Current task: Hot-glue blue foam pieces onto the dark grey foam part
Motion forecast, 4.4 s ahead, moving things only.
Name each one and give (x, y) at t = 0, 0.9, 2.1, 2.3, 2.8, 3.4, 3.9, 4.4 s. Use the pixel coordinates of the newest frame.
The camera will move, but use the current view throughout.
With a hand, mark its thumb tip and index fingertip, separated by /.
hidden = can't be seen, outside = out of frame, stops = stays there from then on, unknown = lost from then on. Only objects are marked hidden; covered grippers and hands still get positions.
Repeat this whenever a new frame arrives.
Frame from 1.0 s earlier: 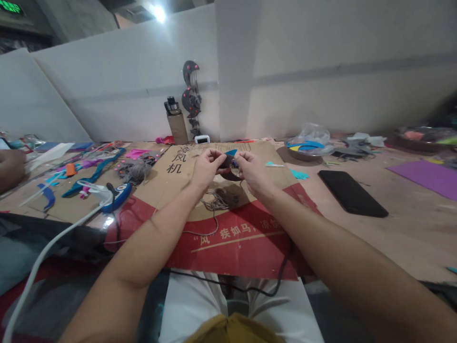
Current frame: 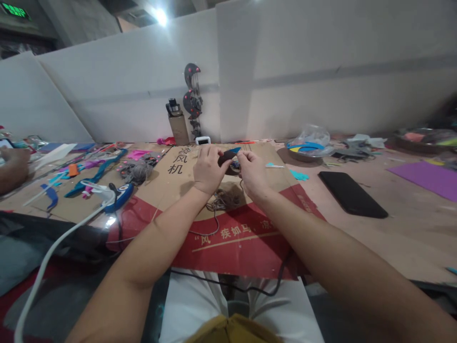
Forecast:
blue foam crescent wrapped in grey yarn: (229, 157) (228, 163) (223, 163) (225, 165) (225, 165) (224, 164) (224, 165) (214, 159)
left hand: (231, 161)/(224, 157) (230, 158)/(227, 158) (219, 153)/(219, 155) (223, 156)/(224, 157) (223, 158)/(225, 158) (223, 157)/(224, 158) (224, 157)/(225, 158) (213, 151)/(213, 153)
right hand: (237, 150)/(236, 157) (231, 157)/(232, 158) (229, 162)/(230, 155) (231, 161)/(229, 152) (230, 163)/(227, 156) stops

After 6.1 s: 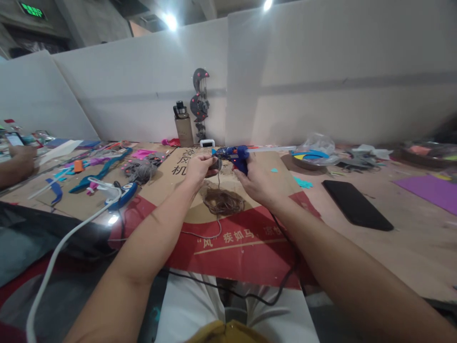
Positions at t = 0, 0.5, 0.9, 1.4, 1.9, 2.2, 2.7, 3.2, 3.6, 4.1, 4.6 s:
blue foam crescent wrapped in grey yarn: (216, 162) (214, 161) (213, 159) (219, 161) (229, 163) (229, 165) (231, 165) (232, 166) stops
dark blue hot glue gun: (237, 156) (239, 155) (244, 153) (256, 170) (267, 173) (267, 173) hidden hidden hidden hidden hidden
left hand: (217, 157)/(216, 159) (219, 155)/(214, 157) (215, 154)/(213, 154) (220, 156)/(218, 156) (230, 161)/(229, 160) (231, 160)/(229, 160) (232, 159)/(228, 159) (233, 159)/(229, 161) stops
right hand: (235, 168)/(233, 156) (237, 166)/(234, 155) (239, 165)/(238, 156) (253, 173)/(261, 174) (227, 166)/(237, 160) (235, 161)/(234, 163) (238, 159)/(238, 164) (240, 158)/(241, 162) (239, 158)/(238, 162) (238, 162)/(239, 166) (236, 162)/(243, 167)

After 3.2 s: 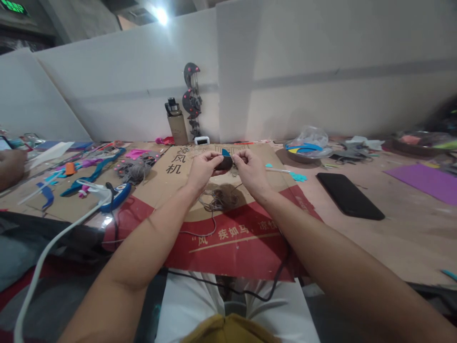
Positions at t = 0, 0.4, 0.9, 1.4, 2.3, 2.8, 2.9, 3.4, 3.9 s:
left hand: (226, 156)/(222, 158) (227, 156)/(223, 157) (226, 158)/(224, 159) (225, 159)/(224, 160) (222, 157)/(221, 159) (226, 157)/(224, 160) (227, 157)/(225, 160) (229, 160)/(224, 160) (237, 173)/(229, 162)
right hand: (233, 155)/(234, 159) (232, 155)/(231, 159) (231, 159)/(232, 163) (229, 159)/(236, 163) (229, 159)/(234, 162) (228, 161)/(235, 164) (229, 161)/(236, 164) (232, 161)/(242, 165) (234, 161)/(241, 164)

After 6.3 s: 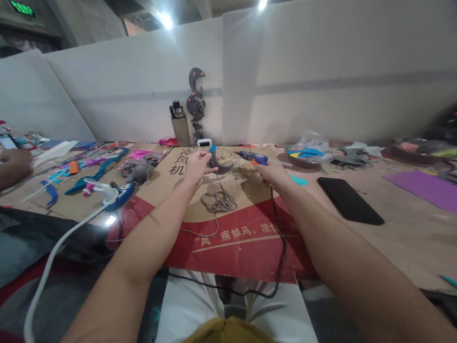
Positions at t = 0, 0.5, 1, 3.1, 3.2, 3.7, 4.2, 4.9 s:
blue foam crescent wrapped in grey yarn: (215, 162) (215, 163) (214, 162) (217, 162) (217, 162) (227, 166) stops
dark blue hot glue gun: hidden (244, 148) (235, 155) (255, 167) (253, 170) (263, 172) stops
left hand: (211, 153)/(210, 155) (211, 154)/(214, 154) (211, 155)/(212, 155) (216, 154)/(214, 154) (217, 154)/(215, 154) (229, 160)/(225, 160) (228, 161)/(228, 161) (229, 162)/(229, 161)

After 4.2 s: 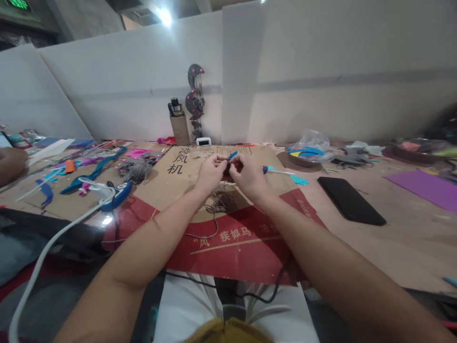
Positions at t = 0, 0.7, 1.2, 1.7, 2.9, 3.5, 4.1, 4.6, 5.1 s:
right hand: (232, 165)/(230, 165) (234, 162)/(231, 162) (231, 160)/(230, 161) (233, 155)/(232, 160) (237, 158)/(237, 159) (239, 156)/(236, 159) (232, 158)/(237, 163) (236, 156)/(240, 161) (237, 157)/(236, 160)

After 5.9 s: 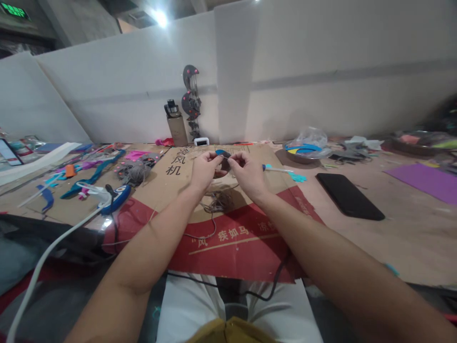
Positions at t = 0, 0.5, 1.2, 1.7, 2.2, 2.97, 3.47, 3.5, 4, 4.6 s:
blue foam crescent wrapped in grey yarn: (224, 163) (226, 164) (224, 165) (223, 165) (223, 165) (222, 164) (222, 162) (222, 163) (203, 160) (209, 159)
dark blue hot glue gun: (263, 168) (263, 168) (263, 168) (263, 168) (263, 168) (263, 168) (263, 168) (263, 168) (252, 169) (256, 143)
left hand: (225, 155)/(223, 157) (223, 156)/(224, 154) (222, 156)/(224, 157) (223, 157)/(224, 158) (224, 157)/(224, 159) (225, 156)/(225, 159) (224, 155)/(222, 154) (223, 155)/(221, 154) (201, 150)/(199, 150) (210, 155)/(210, 154)
right hand: (230, 159)/(230, 161) (232, 157)/(231, 159) (230, 162)/(227, 154) (229, 163)/(227, 156) (229, 164)/(228, 157) (229, 164)/(229, 159) (229, 164)/(230, 159) (228, 164)/(230, 160) (243, 157)/(248, 169) (251, 160)/(250, 152)

